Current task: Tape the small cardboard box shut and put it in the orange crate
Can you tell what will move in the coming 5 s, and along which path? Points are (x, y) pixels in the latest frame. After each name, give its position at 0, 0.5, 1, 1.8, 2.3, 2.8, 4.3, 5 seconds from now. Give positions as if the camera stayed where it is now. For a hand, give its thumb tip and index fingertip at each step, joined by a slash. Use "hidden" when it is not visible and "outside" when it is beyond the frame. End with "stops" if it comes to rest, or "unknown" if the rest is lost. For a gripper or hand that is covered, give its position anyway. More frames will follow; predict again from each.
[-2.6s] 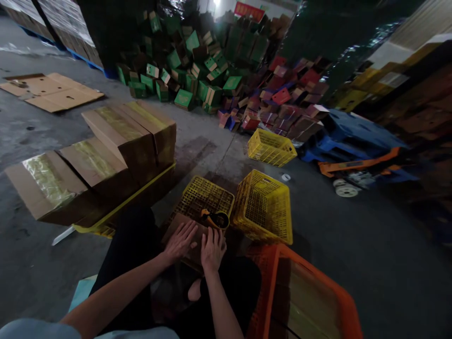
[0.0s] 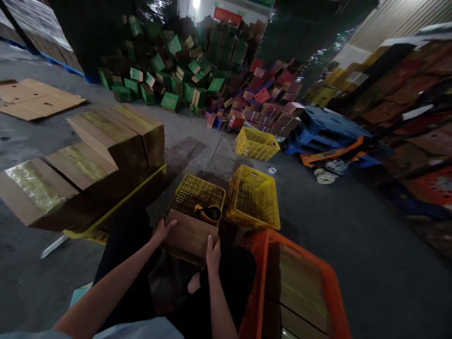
right hand: (213, 235)/(217, 234) (212, 235)/(213, 236) (212, 234)/(217, 233) (210, 234)/(217, 232) (211, 234)/(217, 232) (214, 233)/(222, 233) (207, 216)/(211, 212) (207, 209)/(210, 213)

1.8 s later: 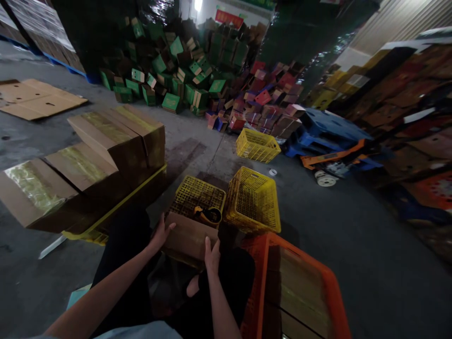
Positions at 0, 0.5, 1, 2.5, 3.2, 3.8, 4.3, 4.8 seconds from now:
small cardboard box: (189, 240) (191, 240) (191, 238) (191, 237) (189, 238) (186, 248) (180, 240) (180, 240)
yellow tape dispenser: (208, 214) (208, 214) (208, 214) (207, 213) (206, 212) (188, 230) (187, 227) (188, 224)
left hand: (173, 222)/(165, 209) (183, 254)/(181, 221) (179, 254)/(182, 222) (178, 255)/(182, 222) (179, 245)/(182, 222) (179, 245)/(179, 225) (170, 214)/(175, 221) (176, 215)/(177, 217)
right hand: (209, 237)/(216, 234) (209, 237)/(216, 234) (212, 236)/(221, 236) (206, 219)/(210, 214) (206, 212)/(209, 216) (190, 229)/(190, 229) stops

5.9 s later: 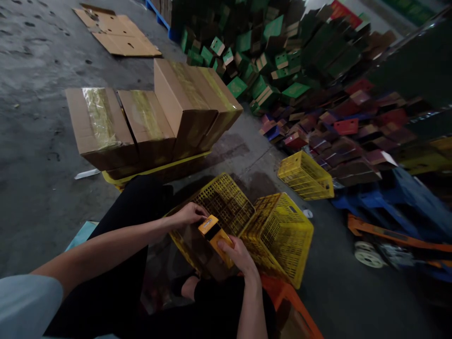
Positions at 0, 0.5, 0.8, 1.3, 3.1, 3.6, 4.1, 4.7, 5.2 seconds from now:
left hand: (208, 218)/(208, 219) (207, 216)/(207, 217) (206, 215)/(206, 216) (188, 200)/(187, 201) (191, 209)/(188, 207) (189, 204)/(187, 201) (194, 204)/(194, 201) (192, 247)/(203, 219) (192, 253)/(205, 221)
right hand: (218, 241)/(216, 240) (218, 240)/(216, 245) (217, 238)/(214, 244) (220, 250)/(222, 258) (210, 239)/(217, 250) unknown

